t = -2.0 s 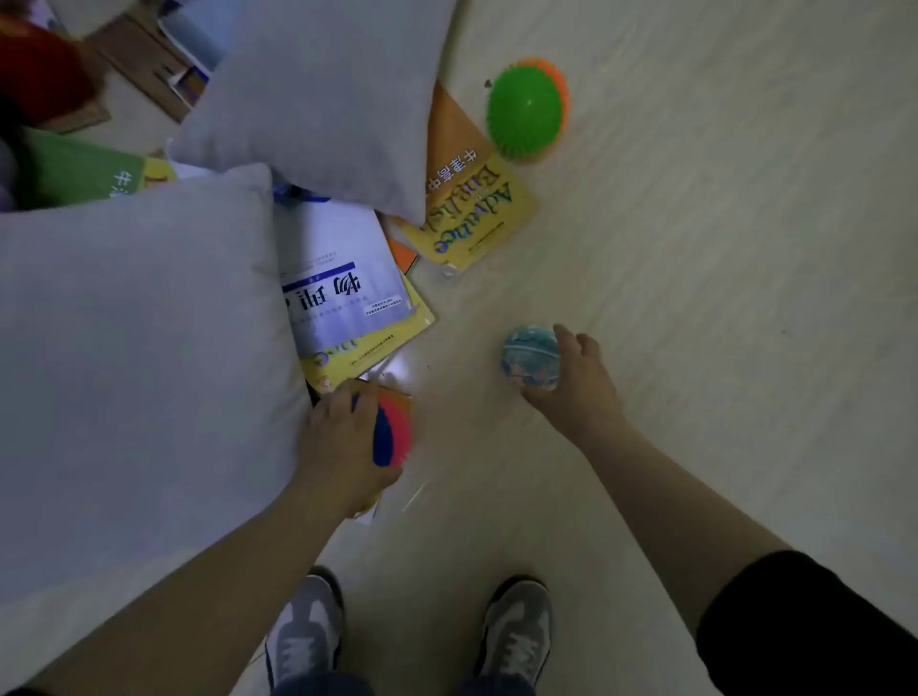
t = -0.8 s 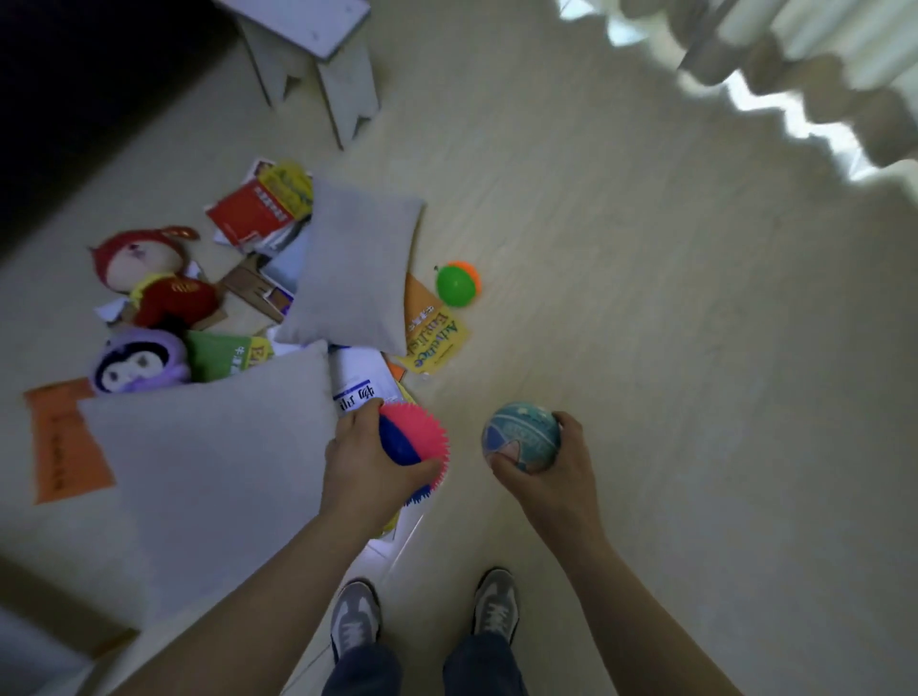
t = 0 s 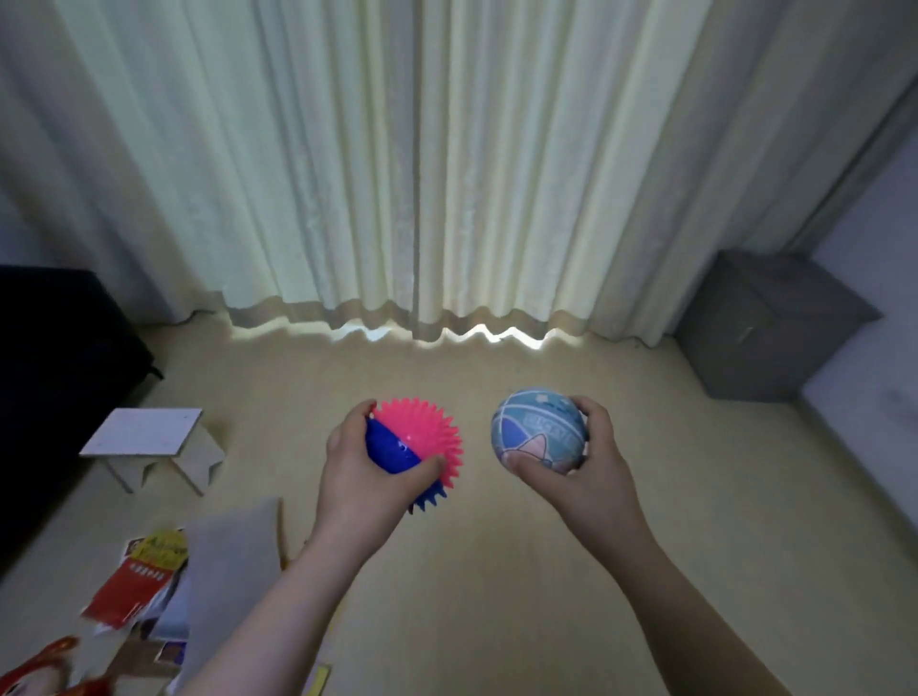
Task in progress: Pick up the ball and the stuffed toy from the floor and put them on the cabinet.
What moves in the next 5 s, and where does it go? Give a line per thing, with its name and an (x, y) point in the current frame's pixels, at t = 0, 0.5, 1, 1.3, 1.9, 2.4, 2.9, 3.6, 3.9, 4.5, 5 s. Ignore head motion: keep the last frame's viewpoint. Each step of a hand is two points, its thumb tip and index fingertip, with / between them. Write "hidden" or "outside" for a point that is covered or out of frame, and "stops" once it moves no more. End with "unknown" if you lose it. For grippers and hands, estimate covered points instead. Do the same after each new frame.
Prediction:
pink and blue spiky ball: (410, 449) (621, 338) (702, 267) (714, 233) (790, 212) (802, 208) (796, 206) (795, 220) (778, 229) (754, 264) (747, 290)
light blue patterned ball: (538, 433) (907, 321) outside (894, 199) outside outside outside outside (890, 184) (841, 213) (814, 241)
left hand: (439, 456)/(380, 394) (745, 335)/(670, 256) (786, 238)/(737, 183) (778, 193)/(744, 148) (858, 175)/(828, 137) (864, 170)/(837, 140) (849, 164)/(830, 142) (866, 174)/(830, 166) (835, 185)/(809, 175) (803, 214)/(778, 211) (793, 242)/(766, 241)
right hand: (511, 454)/(562, 399) (866, 343)/outside (886, 238)/outside (859, 213)/outside outside outside (904, 168)/outside (911, 178)/outside (878, 187)/(897, 180) (832, 216)/(843, 213) (808, 238)/(813, 246)

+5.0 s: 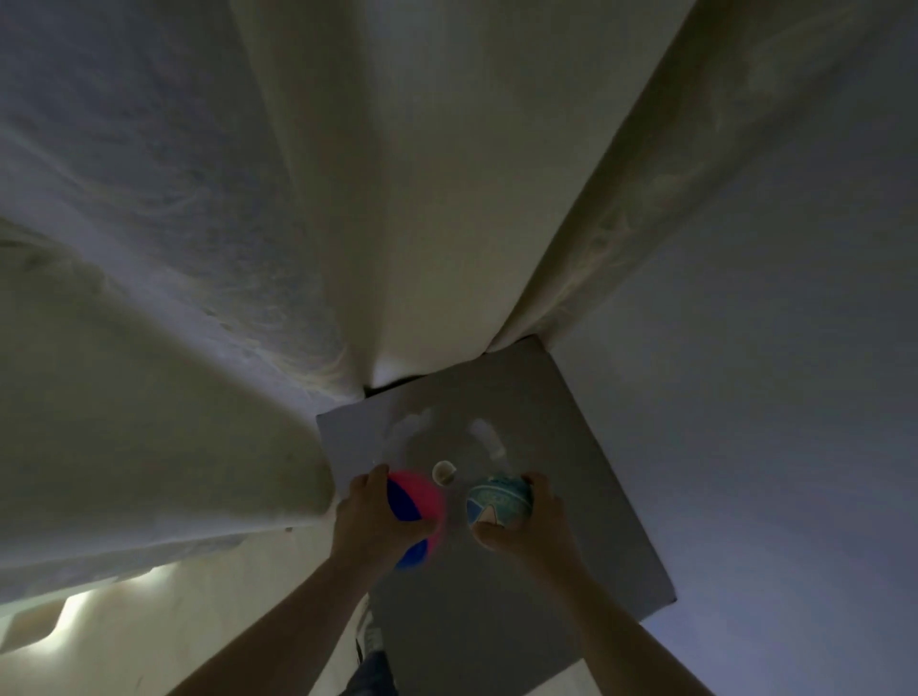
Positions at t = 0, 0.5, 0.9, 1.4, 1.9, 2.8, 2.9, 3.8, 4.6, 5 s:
pink and blue spiky ball: (407, 517) (412, 505) (418, 494) (413, 487) (413, 487) hidden hidden hidden hidden hidden
light blue patterned ball: (499, 507) (474, 486) (484, 476) (494, 483) (494, 483) hidden hidden hidden hidden hidden
left hand: (440, 518)/(390, 466) (439, 493)/(390, 468) (421, 497)/(393, 478) (386, 536)/(355, 503) outside unknown
right hand: (472, 529)/(509, 485) (467, 501)/(493, 477) (477, 503)/(496, 477) (486, 523)/(483, 521) outside/(320, 639) unknown

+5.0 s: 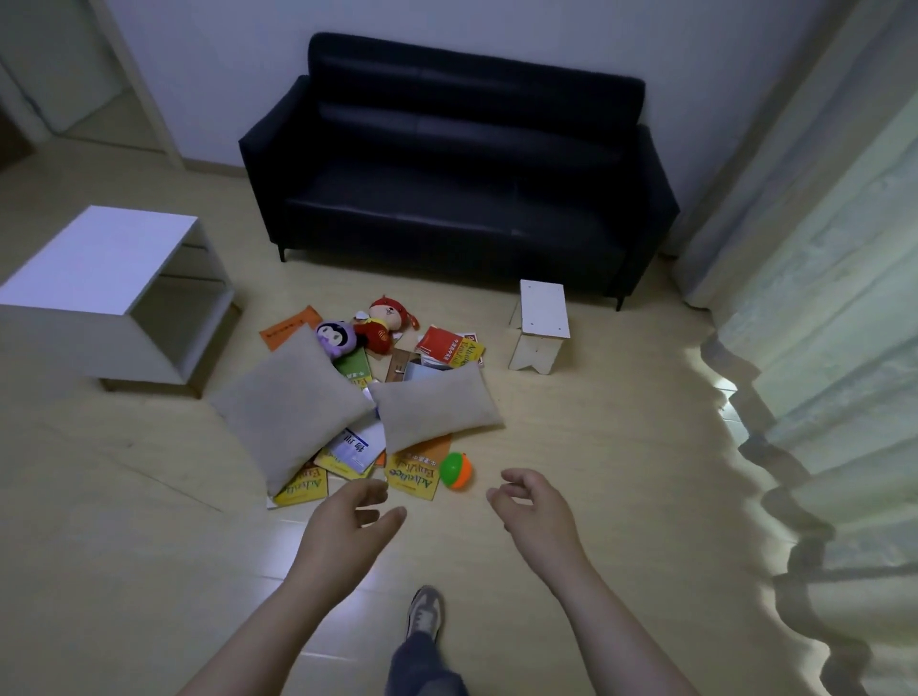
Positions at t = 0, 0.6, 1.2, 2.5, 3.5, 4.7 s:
purple plush toy: (337, 339) (337, 339) (337, 339) (333, 337) (319, 337) (334, 212)
red plush toy: (383, 326) (383, 326) (383, 326) (383, 326) (377, 325) (390, 221)
left hand: (401, 508)/(389, 484) (367, 340)/(360, 335) (315, 291)/(315, 288) (343, 347)/(329, 334) (323, 359)/(313, 336) (322, 203)/(324, 194)
right hand: (488, 488)/(497, 474) (434, 336)/(441, 330) (368, 293)/(378, 293) (369, 350)/(374, 344) (363, 342)/(375, 327) (383, 205)/(403, 200)

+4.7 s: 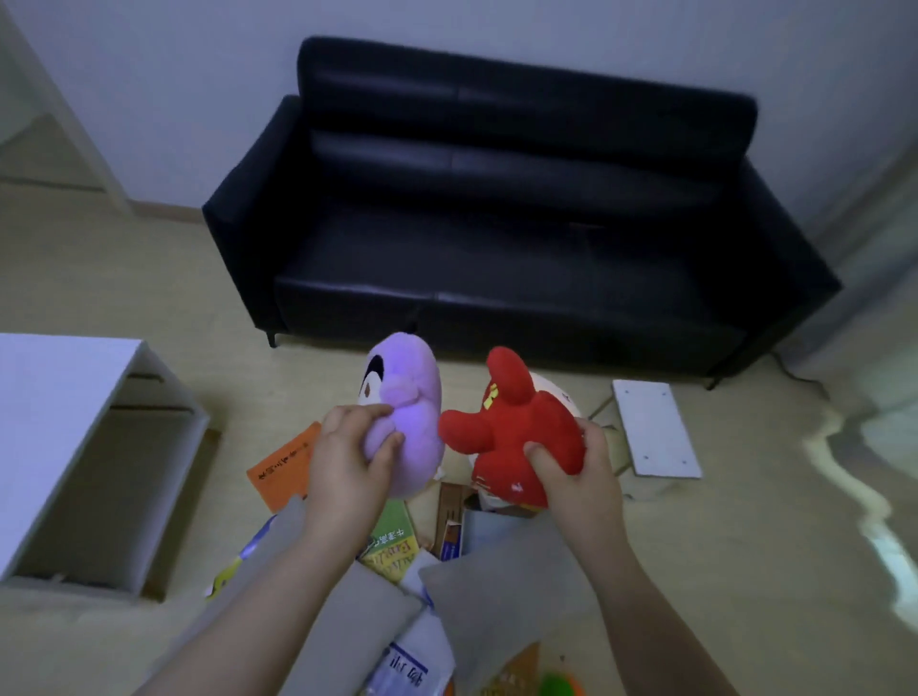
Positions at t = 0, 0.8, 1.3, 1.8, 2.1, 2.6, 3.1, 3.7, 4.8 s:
purple plush toy: (402, 413) (794, 468) hidden hidden hidden hidden hidden hidden hidden
left hand: (393, 434)/(392, 409) (804, 401)/(803, 294) unknown

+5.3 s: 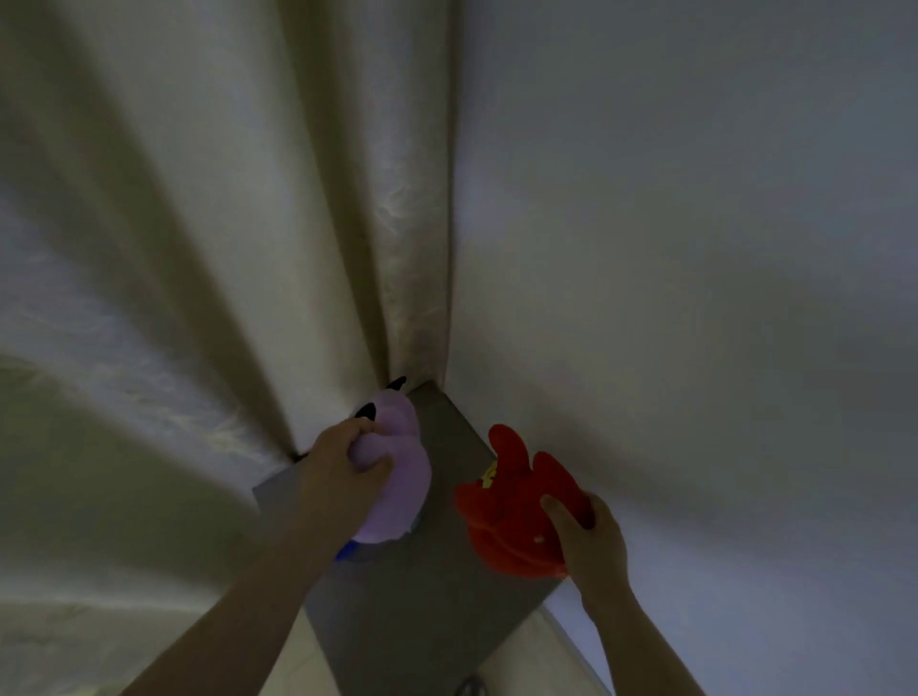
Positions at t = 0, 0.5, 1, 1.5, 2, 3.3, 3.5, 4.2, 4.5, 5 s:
purple plush toy: (389, 466) (409, 399) (432, 413) (433, 419) (433, 419) hidden hidden hidden hidden hidden
red plush toy: (521, 509) (488, 479) (494, 468) (490, 468) (504, 504) hidden hidden hidden hidden hidden
left hand: (383, 453)/(382, 435) (412, 391)/(407, 373) (437, 418)/(431, 391) (411, 436)/(417, 427) (291, 605)/(284, 582) unknown
right hand: (541, 496)/(558, 488) (512, 452)/(525, 467) (509, 441)/(544, 443) (508, 446)/(529, 433) (385, 523)/(387, 499) unknown

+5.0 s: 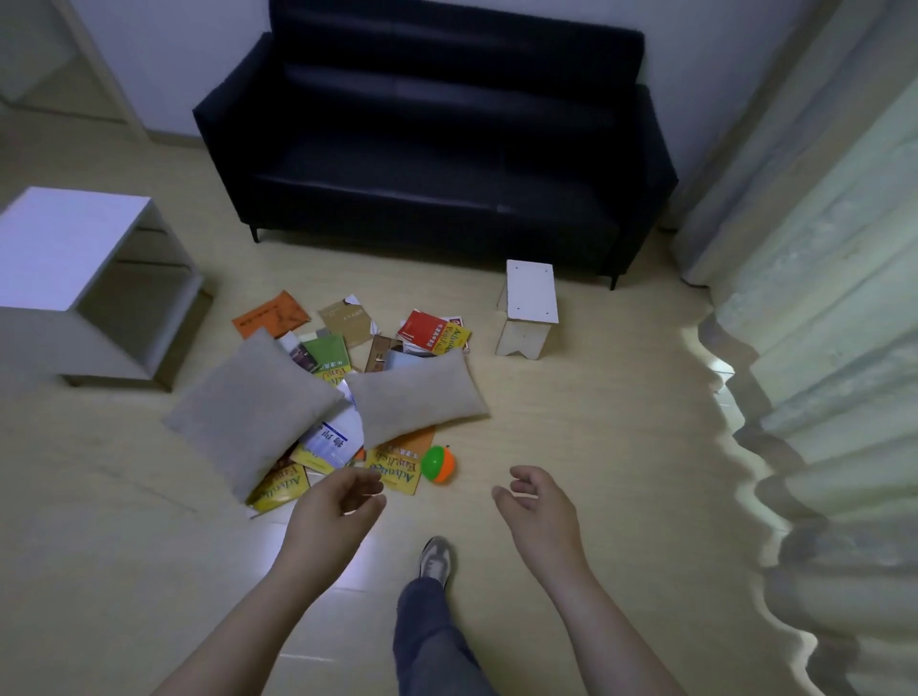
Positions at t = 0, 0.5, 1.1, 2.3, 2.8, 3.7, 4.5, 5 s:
green and orange spiky ball: (439, 464) (439, 464) (439, 464) (436, 463) (436, 464) (460, 391) (527, 571) hidden
left hand: (380, 500)/(383, 483) (383, 351)/(386, 342) (375, 367)/(377, 364) (381, 440)/(383, 436) (387, 434)/(389, 430) (394, 353)/(399, 345) (424, 414)/(439, 407) unknown
right hand: (496, 489)/(508, 470) (475, 362)/(487, 359) (440, 392)/(453, 392) (421, 456)/(449, 447) (426, 453)/(451, 447) (440, 365)/(483, 371) (441, 553)/(583, 611) unknown

